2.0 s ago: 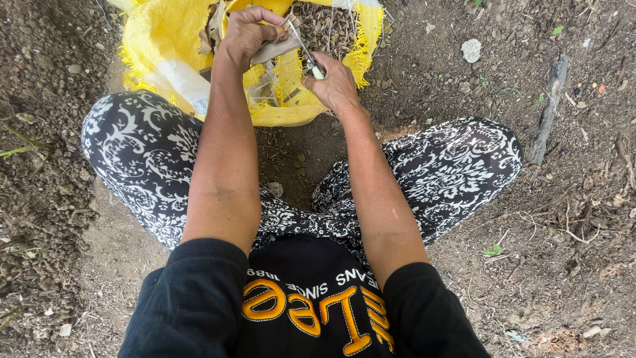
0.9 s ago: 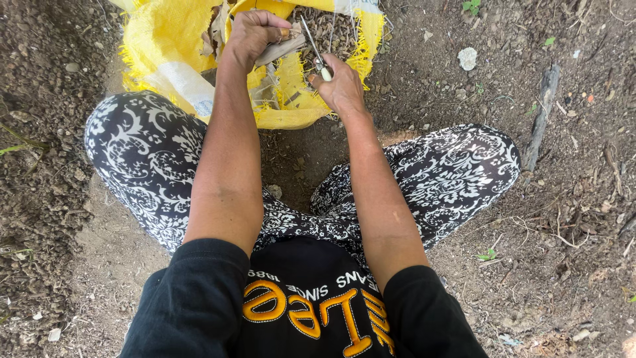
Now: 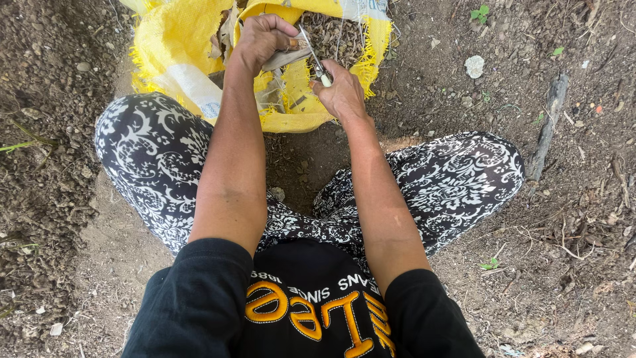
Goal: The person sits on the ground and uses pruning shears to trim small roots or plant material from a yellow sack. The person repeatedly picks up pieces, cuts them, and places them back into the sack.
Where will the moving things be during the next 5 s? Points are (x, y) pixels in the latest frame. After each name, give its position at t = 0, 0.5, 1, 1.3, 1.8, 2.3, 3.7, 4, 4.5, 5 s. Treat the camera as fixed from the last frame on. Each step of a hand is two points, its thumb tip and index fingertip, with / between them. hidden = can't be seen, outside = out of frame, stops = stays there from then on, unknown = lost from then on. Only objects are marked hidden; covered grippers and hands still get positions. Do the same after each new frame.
pruning shears with cream handles: (320, 69) (319, 72) (323, 69) (317, 68) (319, 68) (318, 69) (314, 73) (313, 75) (309, 78) (314, 74)
bunch of dried brown leaves: (290, 51) (289, 52) (287, 42) (289, 46) (286, 48) (284, 47) (285, 56) (282, 63) (281, 68) (282, 53)
left hand: (291, 42)/(295, 32) (288, 44)/(292, 34) (285, 34)/(285, 21) (291, 39)/(290, 28) (290, 38)/(288, 29) (289, 38)/(284, 27) (290, 47)/(290, 42) (288, 54)/(291, 50) (288, 61)/(289, 58) (291, 44)/(289, 40)
right hand: (312, 86)/(318, 71) (317, 90)/(321, 71) (313, 88)/(320, 67) (306, 88)/(314, 68) (313, 85)/(320, 64) (312, 89)/(319, 70) (315, 92)/(322, 82) (312, 92)/(319, 80) (317, 98)/(316, 91) (304, 94)/(317, 83)

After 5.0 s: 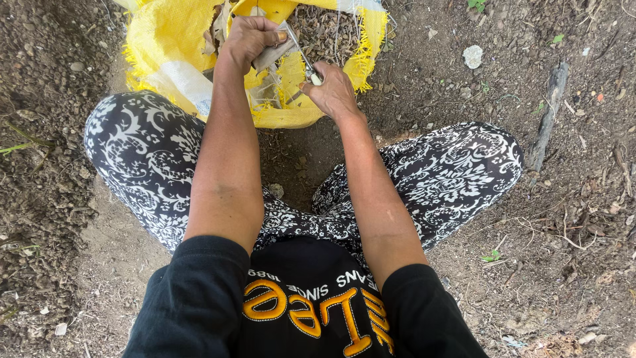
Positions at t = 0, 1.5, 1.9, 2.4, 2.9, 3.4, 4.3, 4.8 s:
bunch of dried brown leaves: (276, 47) (275, 63) (273, 46) (274, 51) (271, 52) (274, 61) stops
left hand: (284, 37)/(283, 33) (284, 52)/(284, 46) (281, 32)/(273, 28) (284, 39)/(280, 35) (279, 40)/(278, 29) (279, 53)/(278, 43) (277, 46)/(275, 34) (279, 43)/(276, 37)

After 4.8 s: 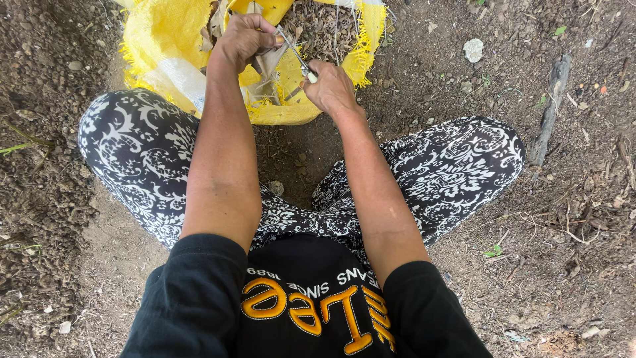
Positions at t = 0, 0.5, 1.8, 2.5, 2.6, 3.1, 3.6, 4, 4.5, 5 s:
pruning shears with cream handles: (305, 67) (309, 64) (308, 63) (311, 62) (311, 63) (314, 60) (333, 46) (328, 47) (334, 41) (337, 38)
bunch of dried brown leaves: (270, 55) (276, 50) (278, 40) (280, 52) (278, 51) (273, 29) (292, 59) (298, 58) stops
left hand: (278, 39)/(275, 33) (285, 45)/(287, 30) (281, 40)/(280, 34) (285, 52)/(286, 46) (285, 50)/(283, 35) (274, 27)/(272, 24) (294, 60)/(300, 49) (304, 61)/(315, 46) (301, 60)/(308, 48) (308, 41)/(315, 32)
right hand: (302, 85)/(308, 68) (305, 84)/(313, 74) (311, 79)/(312, 69) (313, 78)/(316, 50) (314, 82)/(317, 55) (310, 80)/(316, 58) (318, 43)/(337, 43) (312, 55)/(325, 43) (318, 39)/(320, 39) (316, 48)/(325, 30)

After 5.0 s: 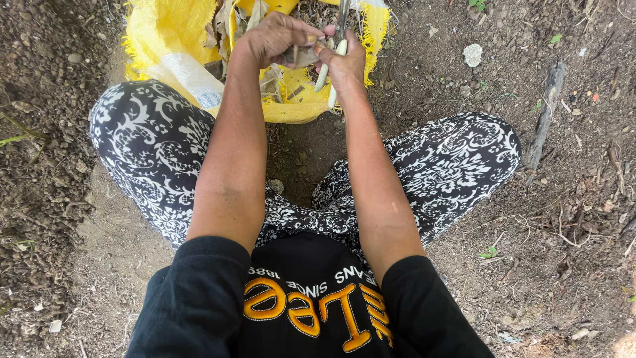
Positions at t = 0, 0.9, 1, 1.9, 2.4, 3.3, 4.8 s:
pruning shears with cream handles: (340, 39) (315, 57) (315, 57) (310, 63) stops
bunch of dried brown leaves: (302, 54) (286, 41) (287, 42) (284, 50) stops
left hand: (311, 41)/(319, 32) (292, 29)/(292, 21) (289, 30)/(292, 22) (288, 41)/(291, 31) (284, 39)/(283, 31) (286, 33)/(285, 26) (289, 39)/(290, 33)
right hand: (319, 48)/(328, 30) (305, 78)/(314, 57) (304, 76)/(316, 51) (308, 81)/(318, 62) (311, 83)/(316, 70) (303, 79)/(310, 63) (303, 82)/(315, 62)

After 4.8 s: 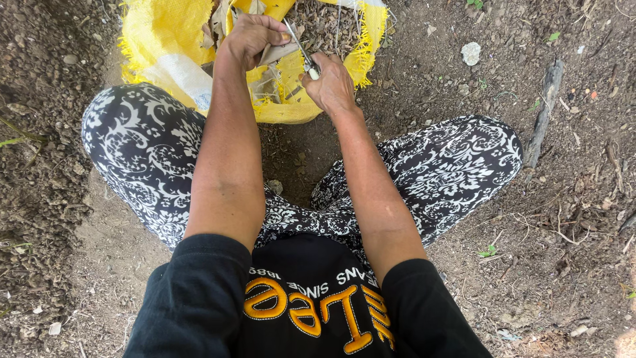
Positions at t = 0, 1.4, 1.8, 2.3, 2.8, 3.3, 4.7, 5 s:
pruning shears with cream handles: (308, 62) (328, 47) (333, 45) (317, 54) (320, 53) (317, 55) stops
bunch of dried brown leaves: (281, 47) (301, 50) (307, 41) (291, 30) (294, 28) (288, 27) (285, 32) (288, 34)
left hand: (286, 38)/(287, 32) (308, 43)/(310, 36) (304, 38)/(315, 26) (294, 26)/(296, 17) (293, 24)/(290, 16) (286, 21)/(284, 12) (288, 27)/(287, 19) (290, 31)/(290, 24)
right hand: (300, 81)/(312, 61) (313, 55)/(322, 47) (315, 49)/(329, 42) (305, 69)/(314, 54) (307, 66)/(318, 53) (305, 68)/(317, 52) (303, 70)/(313, 58) (303, 71)/(320, 51)

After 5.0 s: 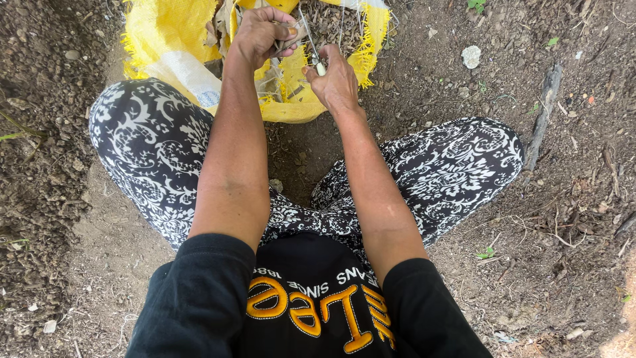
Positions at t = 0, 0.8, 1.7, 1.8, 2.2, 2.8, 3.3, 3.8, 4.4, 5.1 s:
left hand: (293, 31)/(293, 24) (288, 25)/(288, 18) (287, 41)/(285, 33) (287, 40)/(288, 32) (288, 38)/(290, 32) (286, 44)/(289, 35) (285, 33)/(281, 24) (291, 37)/(289, 30) (280, 34)/(275, 25) (288, 37)/(286, 28)
right hand: (306, 71)/(323, 52) (302, 76)/(321, 63) (307, 82)/(319, 75) (308, 80)/(320, 70) (307, 78)/(320, 66) (314, 80)/(323, 73) (300, 77)/(317, 66) (301, 71)/(317, 66) (301, 78)/(314, 70) (300, 72)/(316, 65)

